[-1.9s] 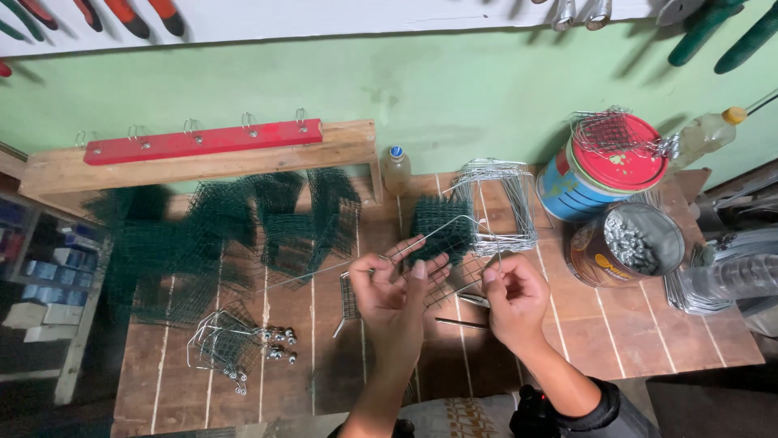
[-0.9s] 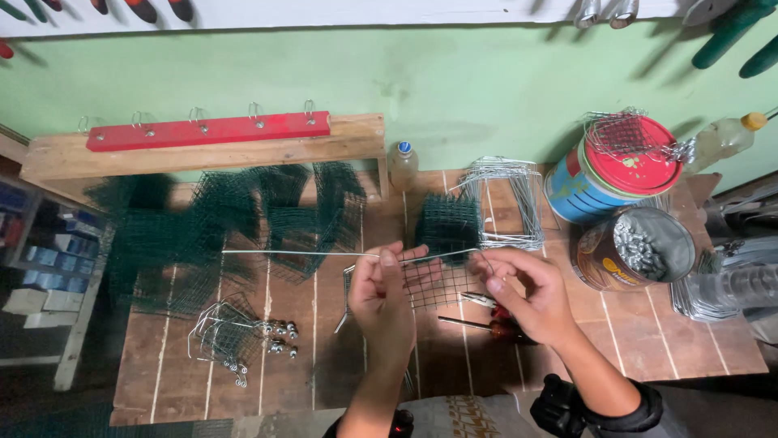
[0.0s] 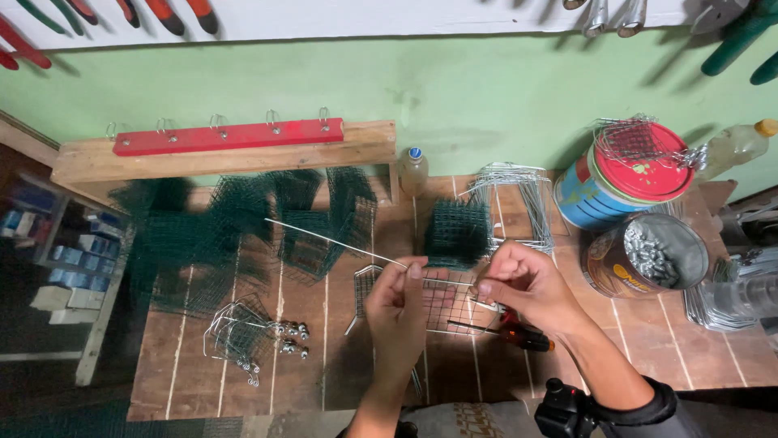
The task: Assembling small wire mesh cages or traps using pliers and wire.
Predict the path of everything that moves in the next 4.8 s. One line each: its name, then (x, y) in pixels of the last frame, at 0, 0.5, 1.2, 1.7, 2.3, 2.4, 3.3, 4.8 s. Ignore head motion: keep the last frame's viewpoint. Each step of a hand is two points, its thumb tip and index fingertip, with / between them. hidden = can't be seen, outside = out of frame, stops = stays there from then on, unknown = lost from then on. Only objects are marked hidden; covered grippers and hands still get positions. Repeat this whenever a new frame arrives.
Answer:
bent wire frame with mesh panel: (452, 305) (460, 322) (465, 335) (501, 324) (483, 275) (480, 265) (485, 217) (535, 224)
red-handled needle-nose pliers: (508, 314) (508, 314) (508, 314) (508, 314) (508, 306) (506, 303) (547, 284) (568, 308)
left hand: (416, 269)/(429, 262) (421, 280)/(433, 276) (412, 348)/(414, 310) (467, 381)/(467, 332) (473, 348)/(448, 294) (476, 339)/(450, 286) (485, 282)/(458, 246) (517, 293)/(520, 253)
right hand: (483, 288)/(497, 282) (492, 299)/(519, 299) (506, 299)/(525, 308) (529, 282)/(549, 286) (516, 324)/(502, 291) (512, 319)/(508, 295) (546, 300)/(548, 297) (574, 323)/(575, 336)

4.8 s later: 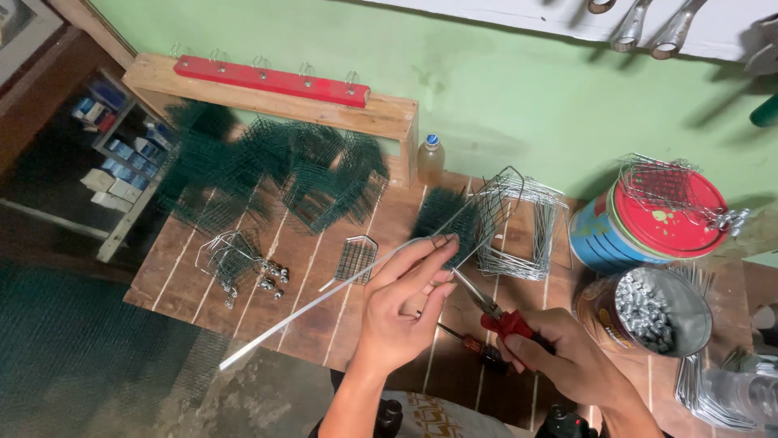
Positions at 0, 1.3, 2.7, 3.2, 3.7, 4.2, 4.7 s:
bent wire frame with mesh panel: (480, 221) (530, 244) (533, 239) (545, 250) (539, 259) (536, 264) (531, 263)
red-handled needle-nose pliers: (501, 321) (530, 308) (525, 318) (532, 325) (538, 323) (532, 325) (531, 326)
left hand: (446, 285)/(453, 243) (475, 327)/(481, 248) (489, 327)/(487, 251) (486, 323)/(493, 271) (483, 329)/(484, 279) (478, 332)/(487, 280) (476, 331)/(486, 281)
right hand: (509, 342)/(508, 356) (530, 314)/(541, 300) (518, 322)/(529, 314) (527, 338)/(535, 323) (542, 342)/(549, 330) (539, 351)/(549, 336) (538, 356)/(549, 339)

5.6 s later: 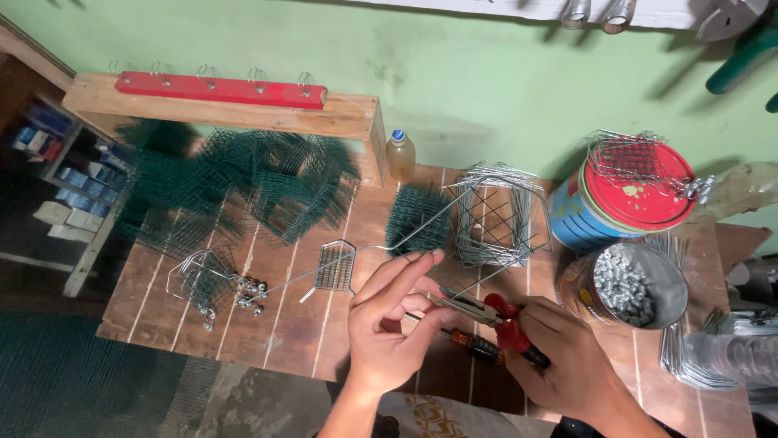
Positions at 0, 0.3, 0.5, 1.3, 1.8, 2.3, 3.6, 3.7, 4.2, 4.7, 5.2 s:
bent wire frame with mesh panel: (479, 234) (479, 229) (477, 219) (495, 228) (506, 277) (463, 249) (441, 226) (445, 231) (456, 239) (444, 246) (416, 222)
red-handled needle-nose pliers: (501, 320) (499, 320) (498, 314) (518, 289) (512, 317) (500, 314) (530, 267) (547, 259) (528, 233) (512, 238) (505, 277)
left hand: (448, 311)/(435, 258) (444, 300)/(433, 251) (448, 286)/(442, 249) (457, 314)/(450, 232) (446, 354)/(461, 271) (429, 329)/(422, 252) (417, 293)/(413, 238) (421, 292)/(421, 238) (425, 291)/(442, 244) (453, 277)/(463, 247) (435, 244)/(434, 215)
right hand: (512, 352)/(522, 338) (508, 358)/(506, 345) (506, 344)/(505, 337) (519, 296)/(529, 294) (517, 309)/(527, 312) (497, 321)/(512, 324) (528, 297)/(518, 288) (534, 283)/(526, 264) (500, 258)/(510, 256) (491, 266)/(503, 268) (503, 300)/(502, 299)

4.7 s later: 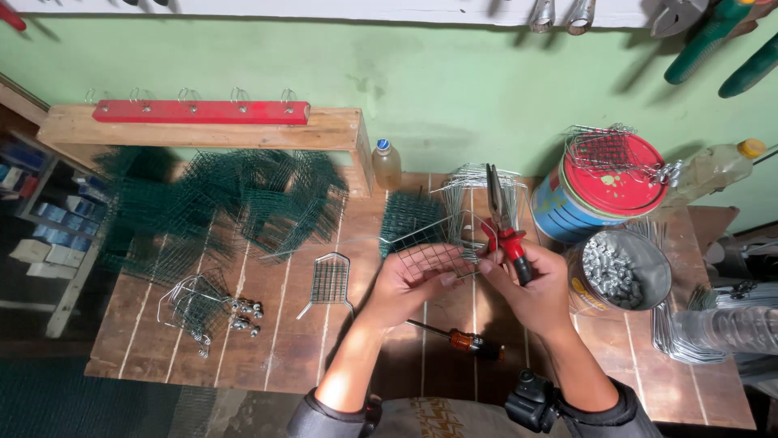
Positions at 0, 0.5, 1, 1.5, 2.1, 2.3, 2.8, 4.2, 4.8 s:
bent wire frame with mesh panel: (438, 249) (409, 228) (417, 226) (423, 226) (431, 229) (434, 229) (460, 251) (449, 293) (446, 275)
red-handled needle-nose pliers: (503, 236) (500, 275) (502, 269) (508, 272) (514, 277) (517, 275) (517, 285) (513, 311) (516, 297)
left hand: (449, 280)/(457, 249) (429, 249)/(426, 220) (436, 246)/(431, 218) (444, 244)/(439, 218) (451, 248)/(456, 226) (450, 247)/(452, 222) (460, 258)/(468, 237) (451, 337)/(469, 294) (461, 317)/(467, 271)
right hand: (485, 265)/(497, 266) (501, 298)/(500, 297) (505, 295)/(515, 299) (514, 293)/(527, 308) (518, 300)/(527, 312) (518, 297)/(531, 306) (514, 305)/(525, 322) (503, 311)/(519, 295) (495, 309)/(519, 294)

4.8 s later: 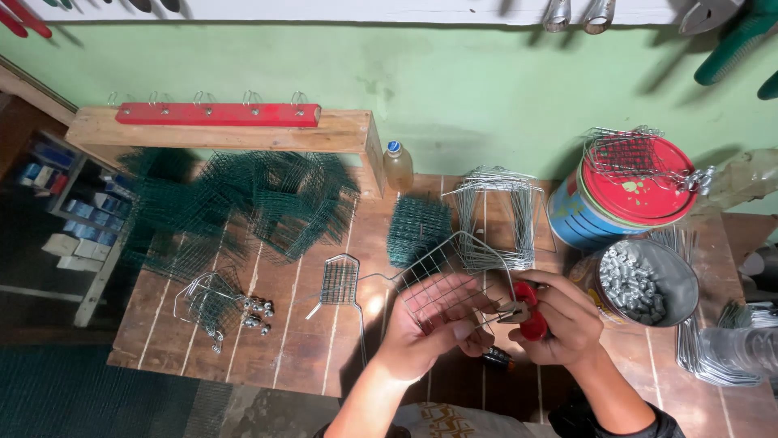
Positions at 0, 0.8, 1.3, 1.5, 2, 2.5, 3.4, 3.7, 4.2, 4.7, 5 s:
bent wire frame with mesh panel: (450, 286) (431, 283) (436, 278) (435, 276) (436, 282) (434, 288) (444, 295) (427, 286) (416, 282) (405, 279) (402, 279)
red-handled needle-nose pliers: (523, 311) (524, 303) (536, 305) (539, 304) (540, 316) (544, 323) (542, 327) (533, 326) (529, 319) (501, 305) (495, 305)
left hand: (464, 329)/(472, 283) (452, 313)/(451, 273) (454, 316)/(453, 271) (452, 316)/(454, 268) (453, 322)/(460, 276) (452, 327)/(460, 282) (459, 331)/(467, 287) (446, 323)/(450, 280) (434, 305)/(432, 271) (430, 294)/(424, 268) (428, 291)/(425, 267)
right hand: (500, 323)/(526, 308) (518, 324)/(532, 310) (528, 328)/(552, 313) (539, 327)/(558, 312) (547, 344)/(558, 323) (552, 358)/(559, 335) (556, 366)/(557, 355) (548, 365)/(544, 342) (535, 344)/(537, 340) (509, 330)/(507, 333) (504, 328)/(508, 337)

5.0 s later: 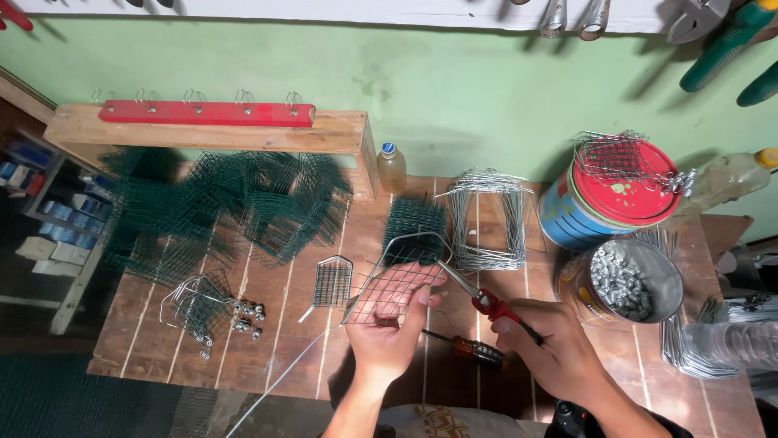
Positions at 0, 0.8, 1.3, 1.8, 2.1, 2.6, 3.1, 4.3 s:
bent wire frame with mesh panel: (399, 280) (378, 289) (333, 259) (355, 238) (376, 229) (379, 235) (373, 236) (400, 250)
red-handled needle-nose pliers: (490, 304) (459, 309) (428, 305) (453, 295) (467, 286) (463, 287) (452, 290) (459, 265)
left hand: (425, 292)/(422, 268) (392, 290)/(390, 271) (341, 298)/(345, 247) (348, 288)/(362, 231) (365, 271)/(374, 226) (380, 286)/(380, 237) (364, 279)/(374, 248) (388, 297)/(395, 260)
right hand: (499, 326)/(503, 336) (469, 328)/(474, 344) (426, 339)/(430, 325) (442, 318)/(457, 312) (454, 308)/(472, 300) (460, 310)/(466, 312) (449, 314)/(457, 315) (418, 308)/(455, 319)

